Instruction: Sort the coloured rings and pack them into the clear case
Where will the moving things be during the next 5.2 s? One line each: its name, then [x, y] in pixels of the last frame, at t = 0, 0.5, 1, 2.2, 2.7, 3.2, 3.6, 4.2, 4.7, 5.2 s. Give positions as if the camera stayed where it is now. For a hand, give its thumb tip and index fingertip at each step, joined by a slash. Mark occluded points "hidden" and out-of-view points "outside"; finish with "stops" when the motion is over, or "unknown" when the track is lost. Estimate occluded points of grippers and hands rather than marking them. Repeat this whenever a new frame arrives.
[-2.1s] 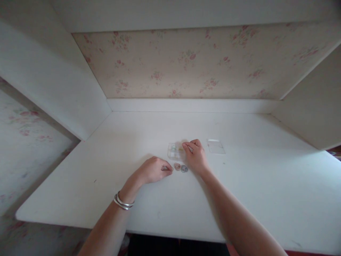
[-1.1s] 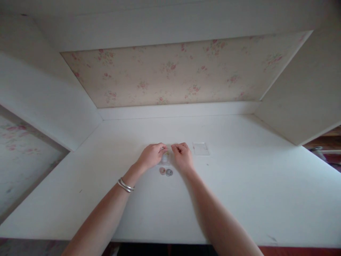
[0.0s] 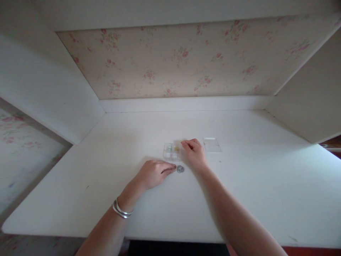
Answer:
left hand: [173, 171]/[177, 169] [173, 170]/[177, 169] [171, 164]/[173, 164] [166, 162]/[169, 161] [171, 169]/[172, 171] [172, 173]/[176, 174] [171, 167]/[174, 168] [168, 159]/[170, 158] [164, 156]/[166, 154] [167, 170]/[173, 170]
right hand: [183, 142]/[181, 145] [182, 146]/[178, 145] [181, 146]/[178, 146] [177, 171]/[172, 172] [179, 157]/[175, 156] [178, 152]/[175, 151] [181, 153]/[178, 152] [176, 171]/[173, 172] [177, 167]/[174, 169] [174, 158]/[172, 157]

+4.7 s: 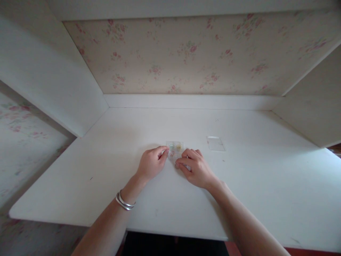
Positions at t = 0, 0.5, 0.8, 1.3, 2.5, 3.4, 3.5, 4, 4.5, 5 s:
small pink rings: [176, 165] [176, 165] [176, 165] [176, 165] [176, 165] [177, 168] [176, 168] [173, 153] stops
left hand: [168, 152]/[169, 150] [169, 166]/[176, 166] [175, 170]/[179, 168] [176, 167]/[179, 169] [169, 156]/[172, 155] [174, 168]/[176, 171] [174, 168]/[175, 170] [171, 157]/[173, 156] [171, 156]/[173, 153] [177, 166]/[179, 166]
right hand: [180, 164]/[177, 166] [177, 155]/[175, 154] [186, 148]/[183, 148] [186, 150]/[182, 150] [184, 157]/[180, 157] [189, 149]/[187, 149] [190, 149]/[188, 150] [186, 168]/[186, 167] [187, 167]/[183, 170] [188, 164]/[183, 168]

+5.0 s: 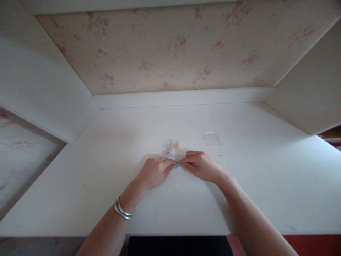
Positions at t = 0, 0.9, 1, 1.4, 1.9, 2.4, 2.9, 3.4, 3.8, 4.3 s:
left hand: [173, 165]/[176, 165] [178, 168]/[180, 168] [179, 168]/[181, 168] [177, 162]/[178, 161] [175, 157]/[178, 154] [168, 160]/[172, 158] [170, 165]/[174, 166] [172, 167]/[175, 168] [173, 165]/[176, 167] [173, 155]/[176, 153]
right hand: [184, 163]/[179, 167] [182, 151]/[179, 150] [184, 150]/[180, 150] [185, 149]/[180, 150] [185, 151]/[181, 152] [179, 169]/[179, 167] [181, 165]/[179, 168] [179, 154]/[177, 155] [183, 150]/[180, 150] [182, 158]/[179, 161]

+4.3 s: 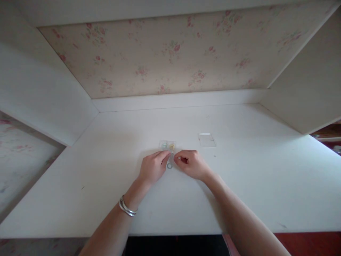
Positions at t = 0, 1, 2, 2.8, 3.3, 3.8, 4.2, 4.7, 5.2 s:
clear plastic lid: [207, 139] [207, 139] [207, 139] [205, 141] [188, 140] [176, 143] [173, 142] [172, 145] [168, 148]
small dark blue rings: [169, 166] [169, 166] hidden [171, 155] [171, 155] hidden hidden hidden hidden
left hand: [168, 157]/[172, 155] [167, 166]/[170, 169] [171, 158]/[173, 157] [160, 150]/[160, 147] [163, 152]/[163, 145] [173, 161]/[165, 142] [167, 155]/[165, 142] [167, 154]/[165, 144] [162, 154]/[160, 147]
right hand: [177, 159]/[174, 162] [175, 155]/[171, 155] [182, 148]/[178, 148] [201, 143]/[206, 136] [195, 139]/[188, 134] [187, 144]/[180, 134] [182, 146]/[180, 135] [175, 149]/[180, 137] [167, 159]/[173, 142]

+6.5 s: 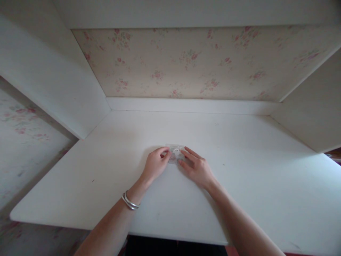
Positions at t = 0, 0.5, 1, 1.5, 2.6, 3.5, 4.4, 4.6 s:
clear plastic compartment case: [176, 155] [176, 155] [177, 155] [177, 155] [179, 160] [180, 166] stops
clear plastic lid: [176, 153] [176, 153] [177, 152] [177, 153] [179, 158] [180, 164] stops
left hand: [170, 152]/[171, 149] [172, 155]/[169, 146] [176, 156]/[171, 147] [175, 157]/[172, 146] [172, 152]/[174, 152] [176, 156]/[178, 158] [175, 157]/[178, 157] [180, 163]/[179, 156]
right hand: [182, 161]/[180, 151] [183, 163]/[181, 151] [186, 162]/[182, 151] [185, 162]/[181, 152] [185, 160]/[181, 153] [185, 156]/[181, 154] stops

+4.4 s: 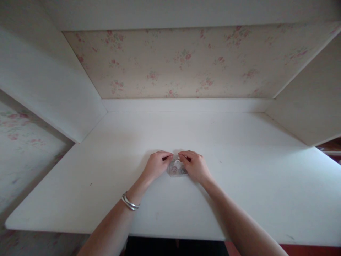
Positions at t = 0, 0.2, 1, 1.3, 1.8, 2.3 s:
left hand: [173, 157]/[176, 157] [177, 163]/[177, 156] [178, 182]/[181, 158] [180, 176]/[178, 152] [181, 178]/[179, 150] [180, 169]/[178, 152]
right hand: [182, 156]/[177, 156] [183, 156]/[179, 155] [184, 154]/[182, 152] [177, 164]/[179, 153] [179, 168]/[179, 151] unknown

